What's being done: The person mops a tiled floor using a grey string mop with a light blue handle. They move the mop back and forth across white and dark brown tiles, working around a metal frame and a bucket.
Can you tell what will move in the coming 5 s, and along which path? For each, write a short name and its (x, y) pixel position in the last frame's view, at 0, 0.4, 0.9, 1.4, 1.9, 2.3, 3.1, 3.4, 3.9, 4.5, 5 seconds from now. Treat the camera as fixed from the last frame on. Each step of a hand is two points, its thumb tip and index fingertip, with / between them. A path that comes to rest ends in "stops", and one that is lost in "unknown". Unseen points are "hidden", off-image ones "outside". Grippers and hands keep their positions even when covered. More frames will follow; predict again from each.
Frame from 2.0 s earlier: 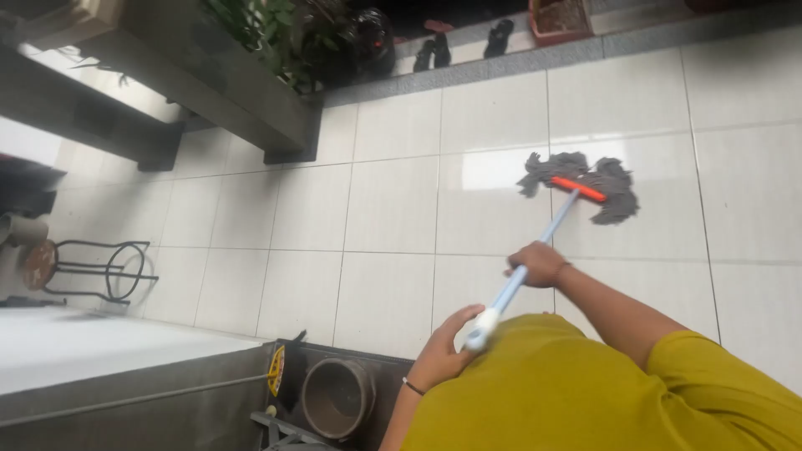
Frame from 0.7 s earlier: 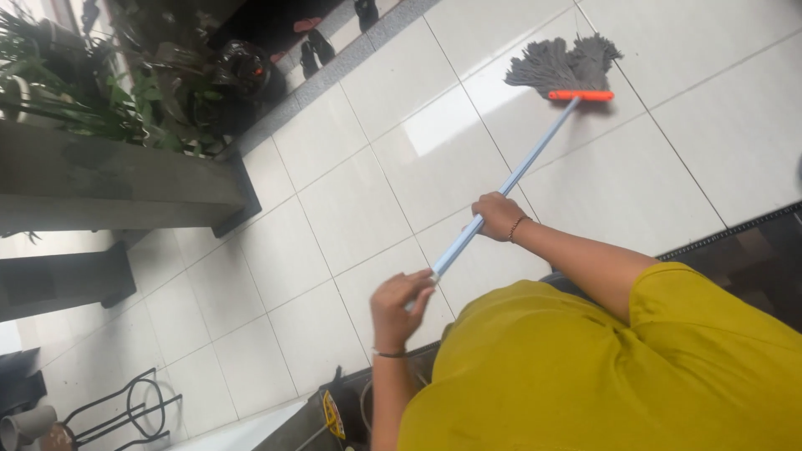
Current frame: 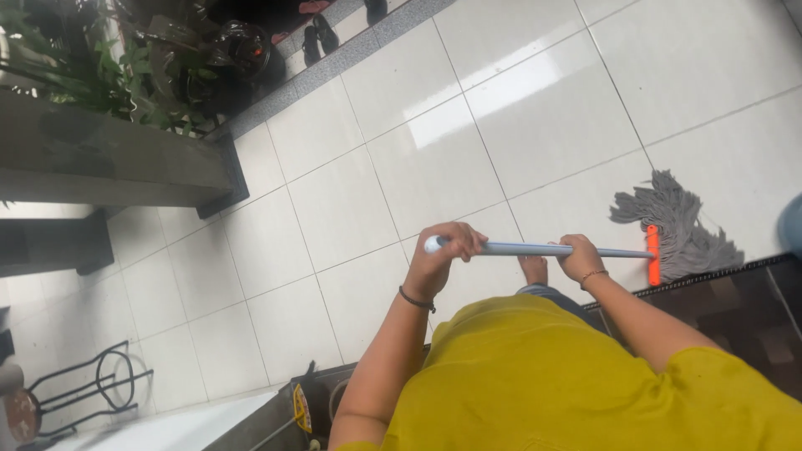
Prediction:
grey string mop with light blue handle: (586, 252) (585, 111) (446, 126) (366, 309) (452, 335) (459, 352) (320, 420) (363, 434) (524, 395) (502, 364) outside
left hand: (461, 242)/(469, 255) (573, 228)/(555, 232) (466, 227)/(463, 243) outside (339, 421)/(347, 425) (330, 450)/outside outside outside outside outside outside
right hand: (551, 246)/(557, 251) (558, 123)/(568, 127) (439, 164)/(436, 142) (382, 321)/(371, 316) (448, 327)/(443, 311) (445, 337)/(442, 317) (355, 396)/(358, 390) (390, 395)/(390, 390) (533, 355)/(522, 338) (499, 334)/(500, 319) (313, 443)/(323, 428)

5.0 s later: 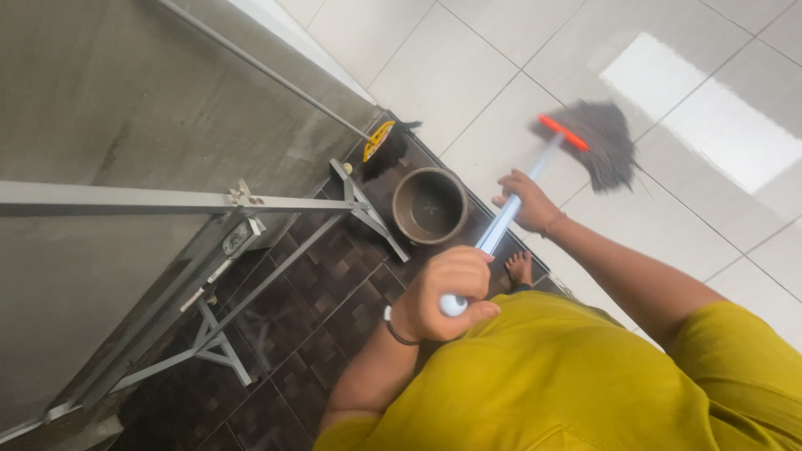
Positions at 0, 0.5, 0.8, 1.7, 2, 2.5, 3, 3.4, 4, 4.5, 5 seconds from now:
grey string mop with light blue handle: (533, 178) (448, 100) (481, 116) outside outside (769, 441) (581, 339) (594, 359) outside outside outside
left hand: (504, 307)/(471, 311) (484, 185)/(470, 196) (521, 198)/(503, 214) outside outside outside/(629, 444) outside outside outside outside outside
right hand: (490, 199)/(504, 199) (480, 190)/(468, 156) (566, 235)/(563, 212) (731, 435)/(737, 379) (721, 400)/(713, 376) (666, 373)/(665, 358) (511, 284)/(513, 283) (508, 310)/(498, 298) (710, 436)/(707, 419) outside (700, 436)/(751, 421)

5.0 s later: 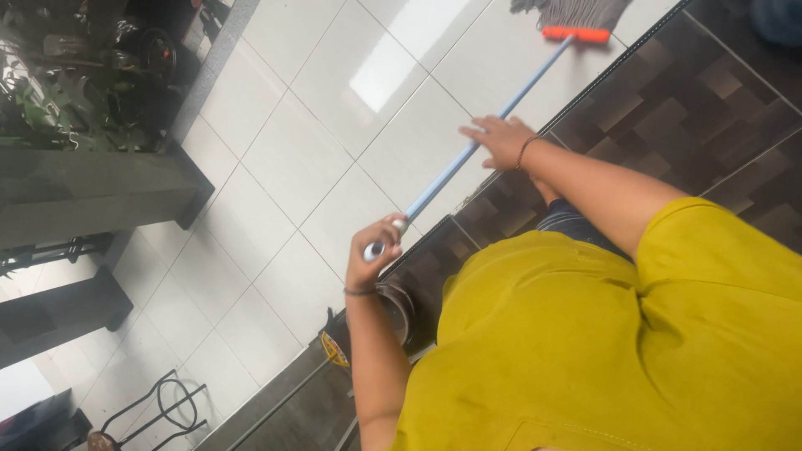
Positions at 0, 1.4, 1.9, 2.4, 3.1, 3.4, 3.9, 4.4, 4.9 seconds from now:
grey string mop with light blue handle: (504, 116) (451, 189) (368, 318) (392, 274) (400, 8) (366, 6) (334, 189) (339, 253) (274, 134)
left hand: (405, 246)/(397, 253) (376, 358)/(382, 374) (427, 420)/(415, 433) outside (443, 96)/(436, 110) (398, 106)/(403, 119) (253, 331)/(281, 334) (281, 396)/(299, 399) (317, 223)/(320, 236)
right hand: (481, 163)/(460, 129) (446, 231)/(428, 234) (397, 310)/(379, 319) (415, 285)/(403, 281) (592, 120)/(595, 109) (572, 117)/(571, 111) (390, 206)/(367, 194) (386, 279)/(375, 274) (364, 139)/(351, 131)

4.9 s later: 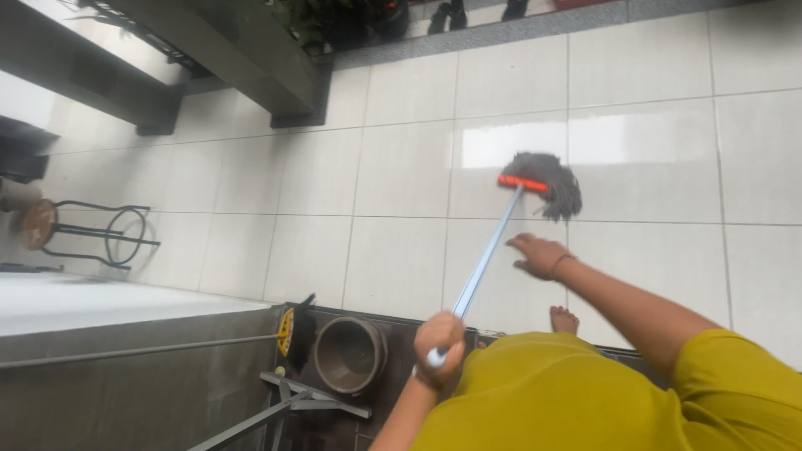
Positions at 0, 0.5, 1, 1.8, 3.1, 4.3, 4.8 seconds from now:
grey string mop with light blue handle: (494, 243) (570, 108) (516, 214) (482, 262) (527, 181) (466, 331) (636, 413)
left hand: (458, 341)/(451, 355) (566, 177)/(559, 188) (463, 312)/(461, 324) (394, 405)/(418, 418) (421, 271)/(410, 255) (412, 447)/(418, 446) outside
right hand: (512, 263)/(506, 243) (728, 394)/(731, 391) (599, 315)/(598, 307) (457, 321)/(450, 319) (480, 242)/(484, 238) (428, 359)/(436, 353) (578, 395)/(554, 378)

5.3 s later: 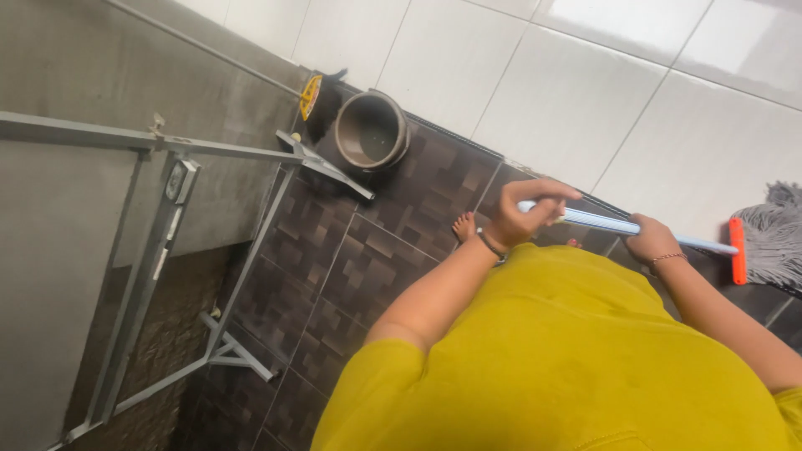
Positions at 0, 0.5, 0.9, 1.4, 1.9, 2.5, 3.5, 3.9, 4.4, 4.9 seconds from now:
grey string mop with light blue handle: (670, 237) (403, 152) (359, 132) (444, 215) (601, 347) (583, 382) (435, 346) (576, 361) (615, 340) (435, 316)
left hand: (555, 197)/(576, 200) (282, 212)/(292, 214) (353, 214)/(369, 210) (276, 242)/(269, 248) (459, 279)/(474, 276) (446, 342)/(460, 348) outside (423, 424)/(436, 434) (460, 351)/(492, 368) (245, 330)/(258, 332)
right hand: (632, 237)/(627, 220) (417, 178)/(409, 160) (352, 161)/(358, 143) (412, 207)/(405, 206) (545, 305)/(550, 288) (531, 325)/(532, 306) (393, 308)/(389, 299) (533, 319)/(523, 312) (561, 317)/(566, 296) (372, 291)/(376, 277)

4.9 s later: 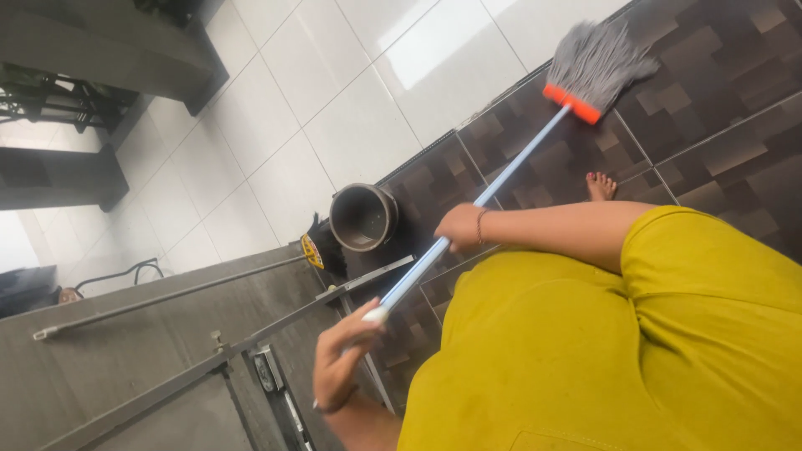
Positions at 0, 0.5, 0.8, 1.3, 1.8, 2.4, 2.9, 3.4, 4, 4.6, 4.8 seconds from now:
grey string mop with light blue handle: (496, 184) (458, 266) (508, 242) (674, 156) (639, 187) (412, 341) (428, 369) (608, 266) (706, 221) (470, 405) (434, 438)
left hand: (372, 338)/(380, 327) (352, 417)/(368, 417) (433, 374)/(441, 381) (631, 275)/(639, 268) (576, 312)/(579, 320) outside outside (571, 438)/(569, 427) (605, 342)/(613, 346) outside outside
right hand: (452, 250)/(444, 241) (432, 314)/(438, 309) (499, 264)/(486, 269) (633, 180)/(608, 178) (600, 217)/(581, 207) (417, 350)/(435, 338) (447, 357)/(448, 361) (582, 272)/(561, 273) (649, 244)/(622, 236) (463, 422)/(469, 411) outside/(457, 437)

